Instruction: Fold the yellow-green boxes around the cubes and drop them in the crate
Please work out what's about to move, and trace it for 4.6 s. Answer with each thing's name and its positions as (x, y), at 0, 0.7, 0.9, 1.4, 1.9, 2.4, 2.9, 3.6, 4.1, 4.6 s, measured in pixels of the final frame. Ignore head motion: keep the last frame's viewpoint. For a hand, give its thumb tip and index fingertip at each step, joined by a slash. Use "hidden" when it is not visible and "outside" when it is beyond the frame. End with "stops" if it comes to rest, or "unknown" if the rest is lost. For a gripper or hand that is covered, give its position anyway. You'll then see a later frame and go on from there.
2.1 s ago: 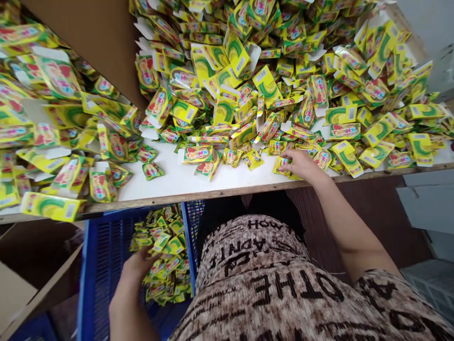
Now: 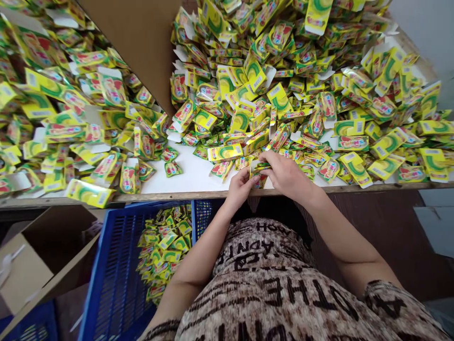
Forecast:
yellow-green box: (257, 174) (252, 178) (258, 176) (258, 176) (260, 178) (234, 196) hidden hidden hidden hidden
bunch of small yellow-green packets: hidden hidden hidden hidden hidden (306, 168) (318, 165) (306, 178) (301, 177) (292, 180)
left hand: (261, 177)/(260, 172) (253, 175)/(258, 168) (257, 172)/(257, 164) (257, 168)/(255, 164) (259, 176)/(262, 170) (232, 193)/(230, 182) (186, 239)/(181, 245) (266, 186)/(265, 185) (220, 156)/(208, 154) (231, 163)/(223, 147)
right hand: (263, 169)/(256, 165) (261, 177)/(258, 174) (262, 170)/(256, 168) (258, 167)/(258, 166) (273, 174)/(267, 170) (301, 172)/(310, 163) (318, 167)/(321, 156) (308, 176)/(314, 170) (302, 175)/(307, 169) (291, 183)/(287, 175)

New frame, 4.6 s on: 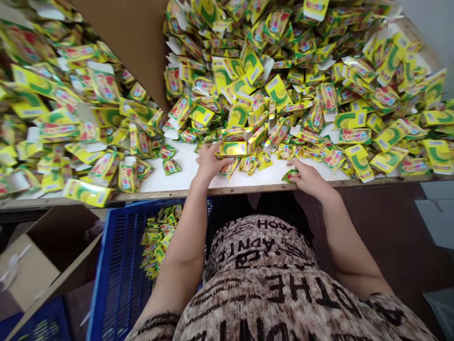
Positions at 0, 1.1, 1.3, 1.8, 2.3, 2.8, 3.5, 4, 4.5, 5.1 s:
yellow-green box: (231, 149) (265, 169) (260, 170) (255, 173) (253, 175) (257, 170) (260, 170) (231, 188) hidden hidden
bunch of small yellow-green packets: (291, 175) (275, 160) (266, 161) hidden hidden hidden hidden hidden hidden hidden
left hand: (229, 159)/(221, 142) (271, 172)/(263, 165) (267, 172)/(262, 166) (264, 176)/(263, 169) (258, 171)/(261, 165) (255, 164)/(255, 157) (261, 174)/(263, 169) (227, 186)/(227, 173) unknown
right hand: (290, 178)/(286, 170) (271, 159)/(269, 155) (268, 166)/(262, 163) (264, 168)/(261, 174) (261, 173)/(259, 170) (259, 163)/(259, 160) (288, 157)/(284, 155) (304, 157)/(306, 149) (303, 161)/(306, 159) (292, 153)/(303, 150)

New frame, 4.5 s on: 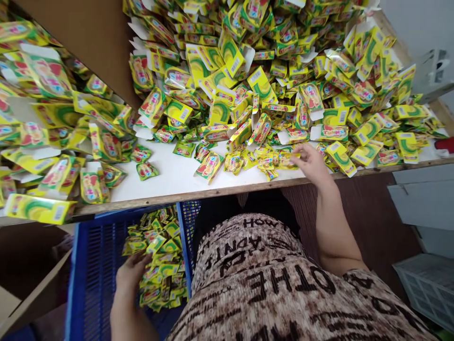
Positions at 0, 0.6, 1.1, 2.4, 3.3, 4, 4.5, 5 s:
yellow-green box: (209, 166) (209, 166) (211, 168) (254, 170) (257, 173) (258, 168) (258, 173) (199, 200)
bunch of small yellow-green packets: (287, 159) (285, 151) (292, 160) (256, 158) hidden hidden hidden hidden
right hand: (290, 159)/(292, 156) (279, 151)/(290, 147) (291, 164)/(293, 158) (261, 163)/(255, 164) (260, 168)/(259, 163) (260, 161)/(262, 159) (260, 167)/(261, 166) (242, 162)/(239, 160)

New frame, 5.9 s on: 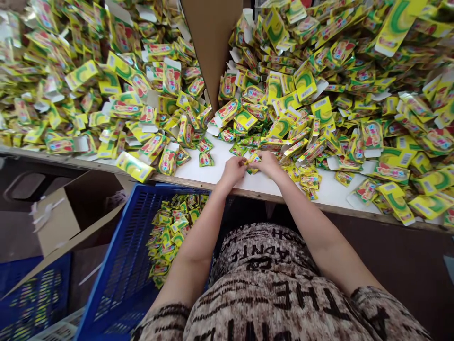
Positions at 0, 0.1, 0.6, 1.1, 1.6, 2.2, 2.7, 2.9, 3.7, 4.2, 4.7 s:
yellow-green box: (253, 159) (256, 161) (273, 171) (286, 176) (317, 183) (299, 164) (271, 179) (271, 179) (271, 183) stops
left hand: (246, 168)/(246, 163) (251, 172)/(251, 168) (268, 173)/(261, 173) (283, 179)/(277, 178) (309, 167)/(303, 163) (276, 165)/(274, 164) (278, 181)/(270, 167) (279, 184)/(274, 174) (267, 177)/(274, 173) (271, 172)/(269, 165) (272, 182)/(271, 173)
right hand: (248, 165)/(255, 163) (252, 169)/(259, 167) (266, 173)/(268, 173) (277, 180)/(282, 178) (309, 185)/(312, 191) (294, 169)/(294, 164) (273, 173)/(272, 172) (277, 176)/(274, 176) (280, 177)/(276, 170) (274, 171)/(272, 169) (274, 181)/(274, 175)

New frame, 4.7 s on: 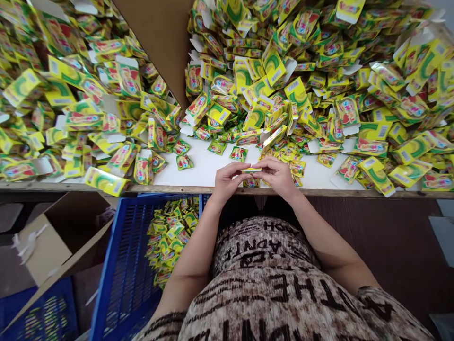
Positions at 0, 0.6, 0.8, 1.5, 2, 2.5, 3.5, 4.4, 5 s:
yellow-green box: (250, 177) (208, 198) (182, 229) hidden hidden hidden hidden hidden hidden
yellow-green box: hidden hidden hidden (243, 138) (242, 149) (251, 168) (253, 177) stops
bunch of small yellow-green packets: hidden (295, 169) (300, 168) (236, 168) (264, 165) (259, 152) hidden hidden hidden
left hand: (252, 176)/(250, 167) (212, 188)/(213, 181) (192, 226)/(188, 220) (232, 152)/(231, 147) (244, 152)/(239, 154) (250, 170)/(246, 173) unknown
right hand: (253, 174)/(253, 168) (303, 173)/(292, 165) (297, 170)/(299, 163) (239, 169)/(235, 163) (260, 167)/(259, 162) (262, 156)/(255, 154) (259, 172)/(260, 169) (252, 164)/(252, 162) (255, 170)/(254, 165)

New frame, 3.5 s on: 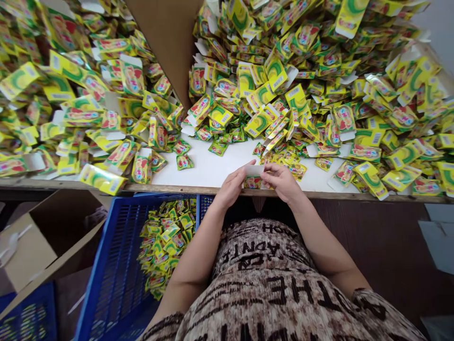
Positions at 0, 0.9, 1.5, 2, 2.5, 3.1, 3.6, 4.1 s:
yellow-green box: (255, 178) (254, 175) (254, 176) (256, 180) (208, 202) hidden hidden hidden
bunch of small yellow-green packets: hidden hidden hidden hidden (273, 178) (220, 155) (264, 178) (294, 170)
right hand: (261, 173)/(261, 170) (255, 165)/(254, 163) (257, 171)/(256, 166) (263, 173)/(257, 172) (268, 181)/(268, 178) (219, 157)/(222, 153) (260, 180)/(262, 173) (291, 173)/(296, 167)

